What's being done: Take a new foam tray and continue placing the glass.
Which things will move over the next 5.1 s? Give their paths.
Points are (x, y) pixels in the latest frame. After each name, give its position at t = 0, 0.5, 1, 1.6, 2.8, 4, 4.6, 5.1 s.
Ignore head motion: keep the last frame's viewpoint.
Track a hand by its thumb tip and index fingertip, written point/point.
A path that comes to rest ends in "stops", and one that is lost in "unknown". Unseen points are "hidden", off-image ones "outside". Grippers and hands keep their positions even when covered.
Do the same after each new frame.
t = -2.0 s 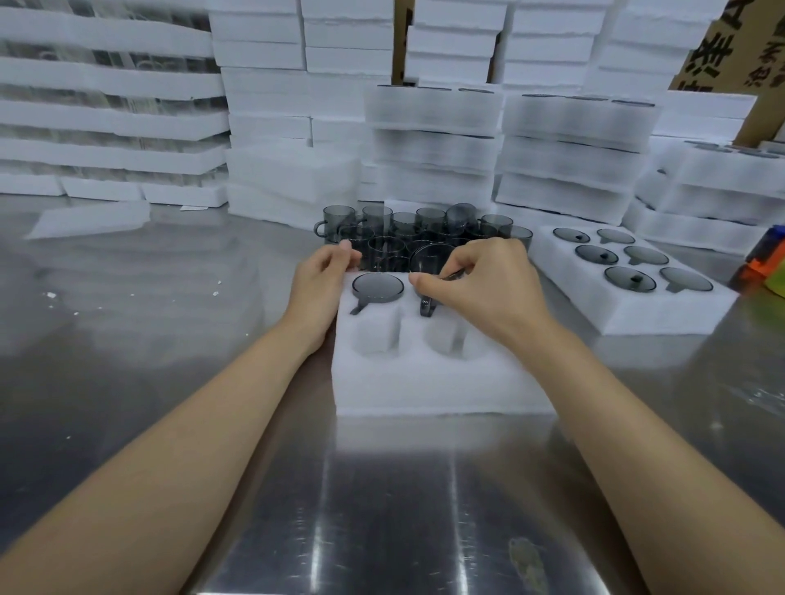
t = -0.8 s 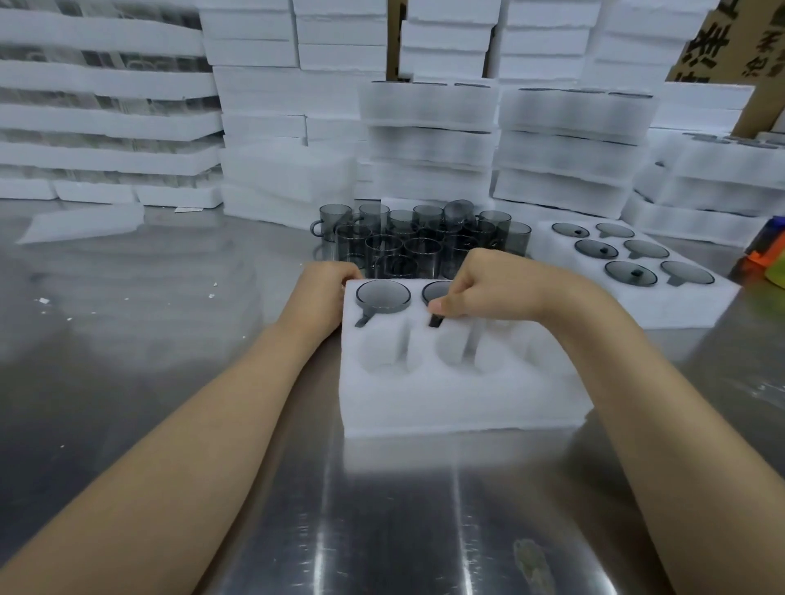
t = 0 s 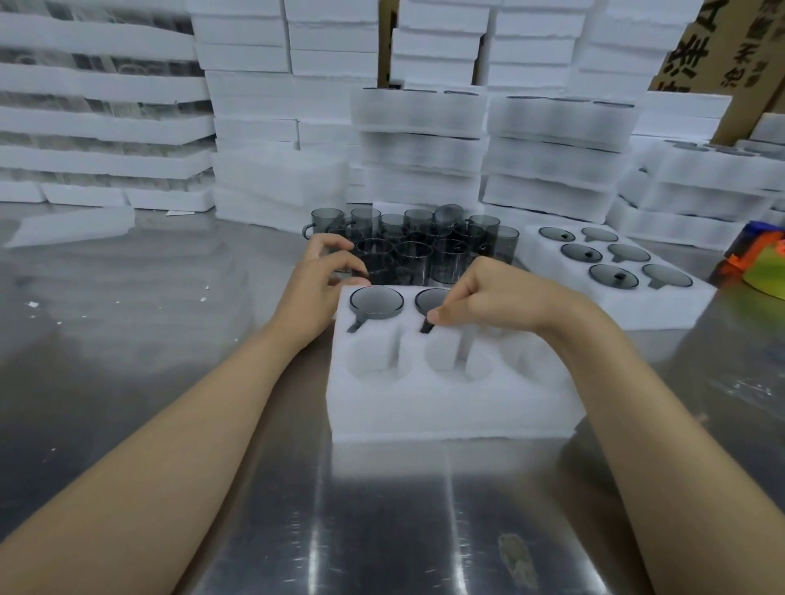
white foam tray: (448, 366) (434, 344) (426, 335) stops
smoky glass mug: (435, 303) (426, 286) (417, 280) stops
smoky glass mug: (343, 260) (340, 204) (399, 236) (448, 224) (473, 269) (472, 279) stops
left hand: (361, 282)/(364, 275) (333, 216)/(330, 209) (387, 248)/(392, 241) (392, 255)/(385, 237) (398, 290)/(423, 282) (401, 288)/(422, 283) (398, 286)/(425, 285) (398, 281)/(423, 282)
right hand: (428, 318)/(463, 332) (437, 350)/(409, 296) (458, 254)/(464, 220) (451, 250)/(459, 244) (454, 276)/(463, 237) (460, 250)/(451, 272) (462, 248)/(471, 236) (495, 258)/(502, 251)

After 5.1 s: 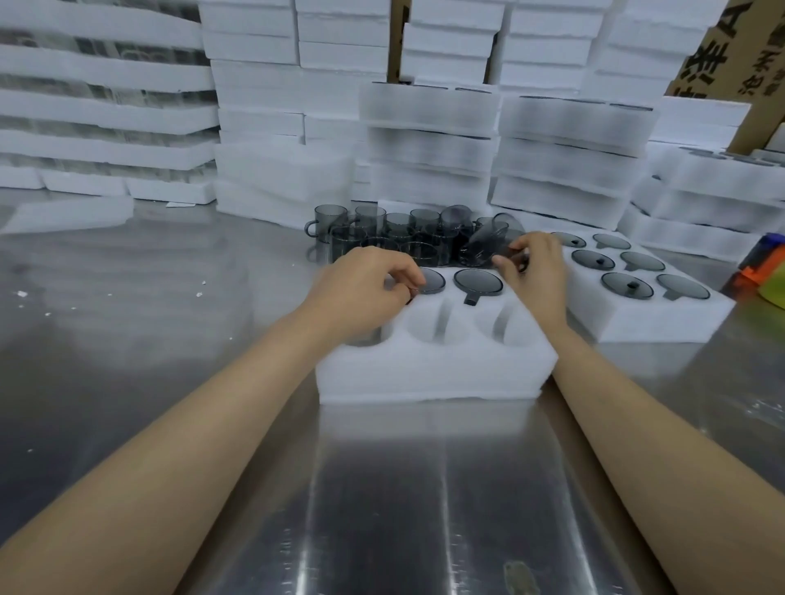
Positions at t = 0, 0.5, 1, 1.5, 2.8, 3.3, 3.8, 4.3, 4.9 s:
smoky glass mug: (493, 242) (391, 234) (362, 305) (360, 314) stops
smoky glass mug: (514, 246) (514, 246) (514, 246) (514, 246) (514, 246) (499, 248) (525, 247) (498, 211) (437, 270)
left hand: (402, 283)/(428, 284) (330, 248)/(354, 230) (344, 244)/(363, 249) (347, 248)/(363, 254) (358, 251)/(363, 259) (356, 253)/(363, 256) (357, 255)/(362, 256) (351, 256)/(359, 258) (351, 259)/(361, 261)
right hand: (503, 262)/(510, 255) (391, 243)/(418, 256) (379, 308)/(345, 259) (354, 314)/(340, 276) (520, 264)/(511, 250) (510, 270)/(505, 229) (508, 267)/(525, 240) (481, 244)/(507, 240) (427, 297)/(432, 230)

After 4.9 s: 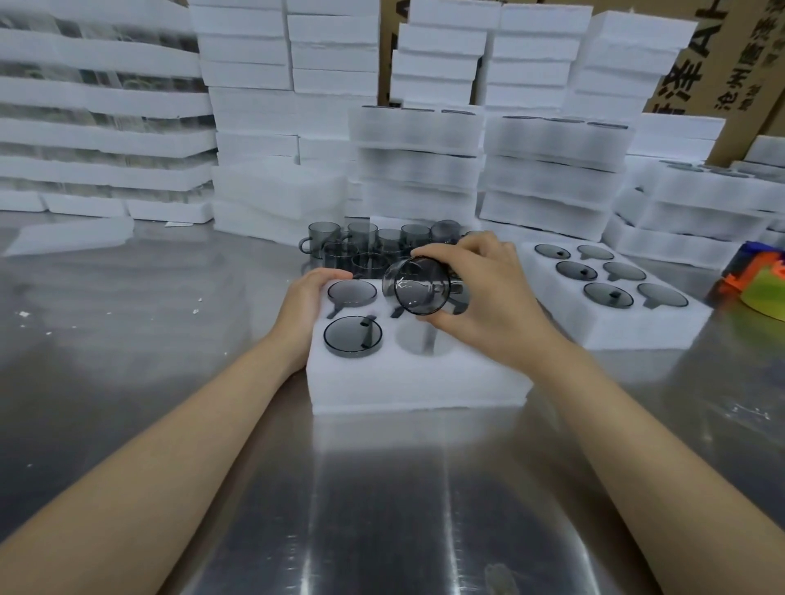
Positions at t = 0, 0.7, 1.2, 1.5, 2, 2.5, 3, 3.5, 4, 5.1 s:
white foam tray: (420, 347) (419, 346) (416, 348) (416, 348) (415, 348) (415, 348) (404, 338) stops
smoky glass mug: (418, 285) (445, 272) (425, 317) (418, 323) (409, 340) (411, 339) (396, 328) (411, 324) stops
smoky glass mug: hidden hidden (336, 256) (336, 256) (336, 256) (336, 256) (319, 237) (392, 254) (423, 267) (479, 317)
left hand: (342, 275)/(351, 276) (345, 274)/(351, 277) (342, 275)/(351, 277) (342, 275)/(350, 278) (333, 268)/(351, 276) (345, 274)/(359, 268) (291, 231)/(300, 211) (352, 241)/(363, 220) (357, 255)/(358, 223) (335, 263)/(343, 267)
right hand: (414, 310)/(416, 246) (457, 297)/(438, 246) (393, 317)/(389, 299) (383, 324)/(387, 306) (377, 361)/(375, 290) (377, 397)/(371, 294) (354, 382)/(359, 288) (388, 294)/(406, 237) (396, 286)/(432, 266) (443, 319)/(480, 296)

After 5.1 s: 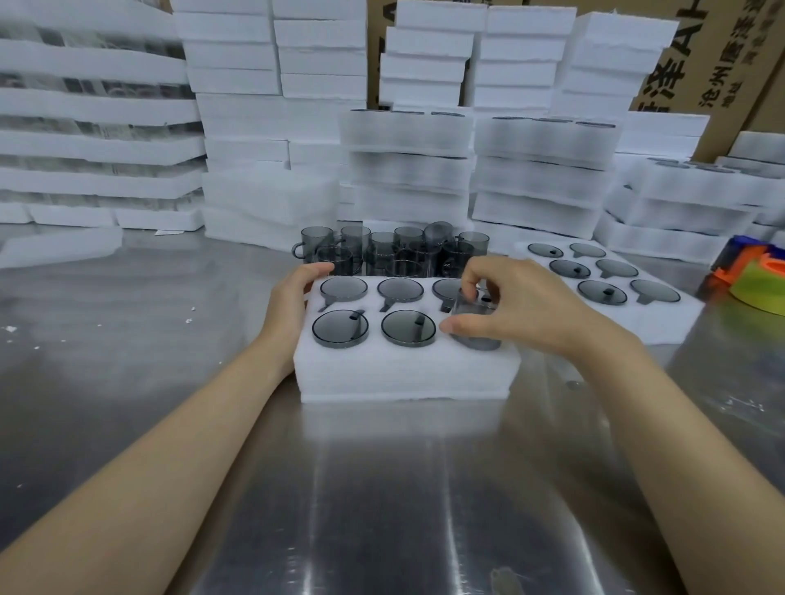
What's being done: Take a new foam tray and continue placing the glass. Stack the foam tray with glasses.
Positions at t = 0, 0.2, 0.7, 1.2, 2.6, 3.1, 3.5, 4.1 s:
white foam tray: (406, 340) (408, 340) (407, 339) (405, 339) (468, 263) (626, 255) stops
smoky glass mug: (400, 290) (400, 290) (400, 290) (400, 290) (477, 207) (608, 214) (615, 216) (615, 216)
smoky glass mug: (449, 290) (449, 290) (449, 290) (449, 290) (545, 226) (651, 226) stops
smoky glass mug: (340, 328) (340, 328) (340, 328) (340, 328) (389, 225) (569, 215) stops
smoky glass mug: (408, 328) (408, 328) (408, 328) (408, 328) (463, 249) (599, 227) stops
smoky glass mug: (476, 319) (473, 317) (463, 326) (473, 328) (542, 277) (638, 247) (634, 252) (634, 252)
left hand: (329, 268)/(338, 272) (330, 268)/(338, 272) (331, 270)/(339, 272) (321, 277)/(336, 267) (316, 257)/(335, 254) (327, 268)/(353, 269) (332, 275)/(357, 275) (285, 253)/(270, 243)
right hand: (440, 322)/(475, 298) (432, 332)/(454, 292) (421, 325)/(414, 281) (468, 254)/(444, 241) (553, 231)/(528, 240) (722, 243)/(713, 256) (660, 247)/(698, 234) (408, 314)/(405, 260)

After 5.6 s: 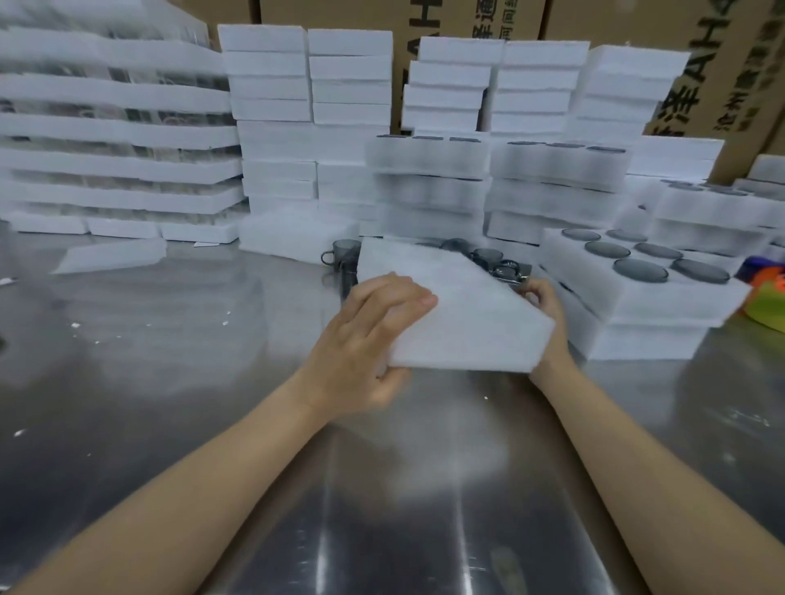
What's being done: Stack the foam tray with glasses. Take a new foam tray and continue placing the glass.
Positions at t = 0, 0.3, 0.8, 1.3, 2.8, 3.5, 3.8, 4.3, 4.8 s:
white foam tray: (451, 309) (465, 329) (438, 362) (419, 366) stops
smoky glass mug: (509, 274) (511, 279) (482, 271) (452, 287) (439, 295) (440, 301) (438, 300) stops
smoky glass mug: (351, 280) (351, 280) (351, 280) (351, 280) (351, 280) (353, 277) (329, 286) (369, 258) (382, 264)
left hand: (401, 342)/(435, 291) (389, 345)/(454, 310) (393, 331)/(366, 285) (370, 318)/(365, 279) (326, 291)/(333, 276) (347, 294)/(345, 278) (339, 288)/(319, 281) (376, 265)/(342, 230) (380, 296)/(385, 238)
right hand: (510, 294)/(512, 303) (501, 282)/(528, 262) (471, 284)/(495, 247) (446, 301)/(445, 289) (452, 287)/(453, 304) (405, 321)/(410, 296) (414, 300)/(412, 284) (436, 289)/(431, 266) (428, 303)/(417, 271)

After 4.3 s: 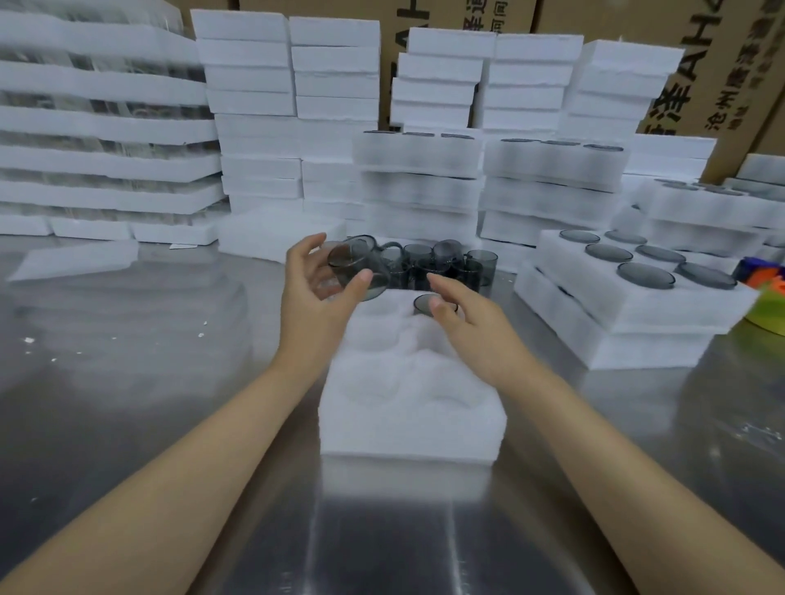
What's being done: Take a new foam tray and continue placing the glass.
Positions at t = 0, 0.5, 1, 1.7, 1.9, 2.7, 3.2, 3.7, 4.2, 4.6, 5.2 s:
smoky glass mug: (358, 266) (373, 273) (376, 275) (387, 286) (388, 285) (374, 300) (368, 305) (379, 291) (374, 292) (380, 290) (361, 284)
left hand: (366, 272)/(328, 235) (371, 306)/(375, 243) (372, 305)/(379, 239) (388, 318)/(392, 245) (393, 315)/(389, 243) (362, 287)/(373, 292) (359, 296)/(374, 292) (358, 283)/(383, 271) (363, 283)/(381, 270) (363, 283)/(379, 262) (381, 290)/(354, 257)
right hand: (431, 297)/(426, 272) (423, 312)/(410, 278) (420, 315)/(410, 287) (425, 308)/(425, 305) (426, 308)/(427, 303) (416, 317)/(414, 315) (407, 323)/(405, 317) (423, 307)/(423, 303) (419, 309)/(421, 304) (426, 302)/(424, 299) (462, 279)/(444, 277)

